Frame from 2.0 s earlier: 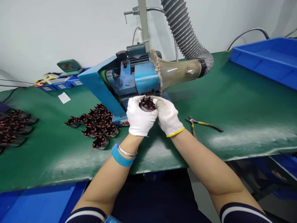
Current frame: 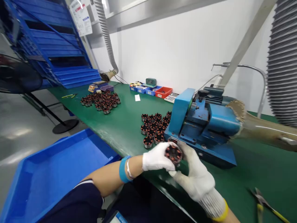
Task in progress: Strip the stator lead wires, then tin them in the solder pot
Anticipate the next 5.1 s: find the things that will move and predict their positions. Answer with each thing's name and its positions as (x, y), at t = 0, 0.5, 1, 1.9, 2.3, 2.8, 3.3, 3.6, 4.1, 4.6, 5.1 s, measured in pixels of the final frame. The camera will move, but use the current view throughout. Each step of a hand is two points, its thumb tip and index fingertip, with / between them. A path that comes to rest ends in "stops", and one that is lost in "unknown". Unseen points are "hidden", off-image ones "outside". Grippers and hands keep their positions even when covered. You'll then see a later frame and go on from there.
copper-wound stator: (173, 154) (210, 144) (212, 136) (213, 135) (213, 136) (206, 144) (201, 145) (196, 143) (197, 147) (208, 144) (211, 139)
left hand: (172, 165)/(176, 149) (215, 154)/(210, 138) (218, 141)/(207, 141) (221, 142)/(209, 140) (223, 146)/(212, 137) (209, 161)/(213, 133) (208, 162)/(209, 142) (204, 157)/(201, 139) (206, 157)/(201, 139) (214, 153)/(210, 136) (223, 148)/(212, 133)
right hand: (175, 166)/(180, 142) (198, 145)/(211, 136) (204, 137)/(217, 135) (207, 136)/(218, 136) (204, 138)/(215, 135) (200, 154)/(212, 132) (210, 153)/(205, 145) (230, 144)/(220, 145) (242, 142)/(235, 145) (205, 141)/(207, 134) (215, 139)/(213, 133)

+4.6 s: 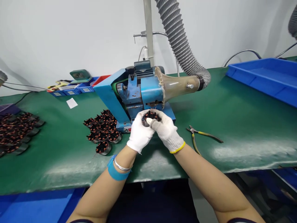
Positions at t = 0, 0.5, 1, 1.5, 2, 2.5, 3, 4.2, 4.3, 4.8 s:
copper-wound stator: (151, 118) (151, 112) (152, 112) (150, 114) (147, 124) (145, 129) (144, 127) (156, 114) (157, 114) (132, 153)
left hand: (157, 123)/(150, 111) (161, 115)/(151, 106) (159, 111)/(150, 107) (163, 116)/(149, 108) (158, 132)/(145, 112) (141, 119)/(141, 122) (129, 115)/(135, 115) (163, 114)/(157, 107) (163, 116)/(156, 108) (143, 154)/(132, 142)
right hand: (146, 118)/(148, 110) (152, 112)/(151, 106) (156, 110)/(153, 106) (151, 114)/(150, 107) (147, 132)/(145, 112) (147, 135)/(142, 119) (143, 135)/(148, 119) (151, 119)/(154, 107) (150, 119)/(154, 107) (144, 157)/(139, 134)

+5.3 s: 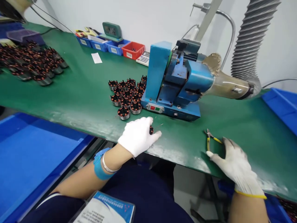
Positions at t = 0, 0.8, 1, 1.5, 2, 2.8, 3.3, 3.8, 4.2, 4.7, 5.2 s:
copper-wound stator: (149, 130) hidden hidden hidden hidden hidden hidden hidden hidden (155, 131) (33, 86)
yellow-handled cutting pliers: (212, 141) (186, 143) (172, 148) (170, 146) (170, 146) (171, 141) (175, 139) (171, 136) (171, 136) (174, 136) (175, 143)
left hand: (157, 132)/(150, 120) (161, 130)/(158, 125) (160, 130)/(158, 125) (160, 130)/(158, 125) (159, 130)/(158, 126) (159, 130)/(158, 126) (159, 130)/(158, 126) (159, 130)/(160, 126) (159, 130)/(161, 126) (157, 138)/(153, 115) (146, 137)/(139, 111)
right hand: (208, 148)/(223, 137) (182, 149)/(182, 129) (172, 161)/(165, 134) (168, 155)/(163, 135) (166, 155)/(164, 135) (169, 148)/(164, 134) (173, 145)/(169, 136) (172, 141)/(167, 133) (171, 139)/(167, 132) (173, 139)/(169, 133) (177, 150)/(171, 138)

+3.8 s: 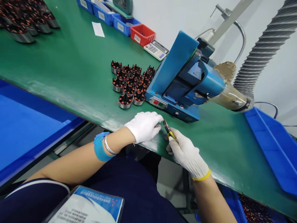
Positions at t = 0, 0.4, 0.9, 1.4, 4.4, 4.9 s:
copper-wound stator: hidden hidden (149, 126) (17, 40) stops
copper-wound stator: (126, 100) (126, 100) (126, 100) (126, 100) (135, 115) (167, 115)
yellow-handled cutting pliers: (170, 133) (170, 133) (173, 134) (173, 140) hidden hidden
left hand: (160, 126)/(161, 122) (160, 126)/(161, 122) (157, 133)/(157, 110) (147, 130)/(145, 102) (143, 127)/(135, 116) (174, 124)/(167, 108)
right hand: (170, 138)/(165, 129) (170, 137)/(165, 129) (172, 137)/(167, 131) (174, 147)/(169, 135) unknown

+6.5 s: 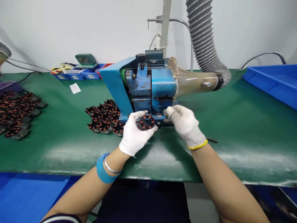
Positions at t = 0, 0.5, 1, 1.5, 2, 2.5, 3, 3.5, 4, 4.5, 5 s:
copper-wound stator: (146, 123) (147, 122) (157, 108) (161, 107) (162, 106) (152, 118) (154, 114) (147, 116) (153, 121) (156, 116) (161, 108)
left hand: (155, 126)/(145, 113) (158, 123)/(144, 111) (164, 115)/(154, 102) (169, 112)/(158, 103) (168, 110)/(159, 103) (163, 122)/(149, 109) (154, 125)/(161, 105) (160, 124)/(150, 105) (156, 127)/(155, 111) (163, 121)/(154, 105) (167, 113)/(159, 102)
right hand: (165, 109)/(166, 116) (170, 107)/(169, 111) (158, 111)/(160, 104) (161, 107)/(162, 101) (163, 105)/(163, 101) (150, 135)/(154, 108) (157, 124)/(157, 106) (150, 126)/(151, 113) (160, 115)/(156, 112) (150, 120)/(157, 106) (157, 109)/(156, 102)

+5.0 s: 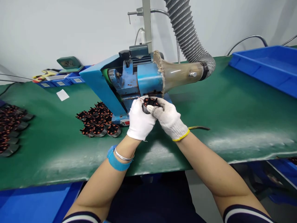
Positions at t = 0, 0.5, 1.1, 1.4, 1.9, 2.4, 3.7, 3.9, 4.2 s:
copper-wound stator: (151, 105) (151, 110) (145, 113) (148, 118) (147, 112) (151, 107) (146, 115) (144, 115) (149, 118)
left hand: (158, 109)/(149, 98) (160, 114)/(149, 102) (157, 116)/(144, 102) (159, 117)/(145, 106) (153, 115)/(141, 101) (155, 113)/(147, 99) (152, 120)/(144, 106) (149, 120)/(142, 105) (151, 122)/(147, 108)
right hand: (146, 106)/(146, 100) (144, 116)/(149, 102) (153, 115)/(146, 104) (170, 93)/(165, 105) (142, 114)/(143, 101) (146, 110)/(149, 100) (163, 104)/(157, 100) (159, 102)/(155, 104) (163, 99)/(163, 99)

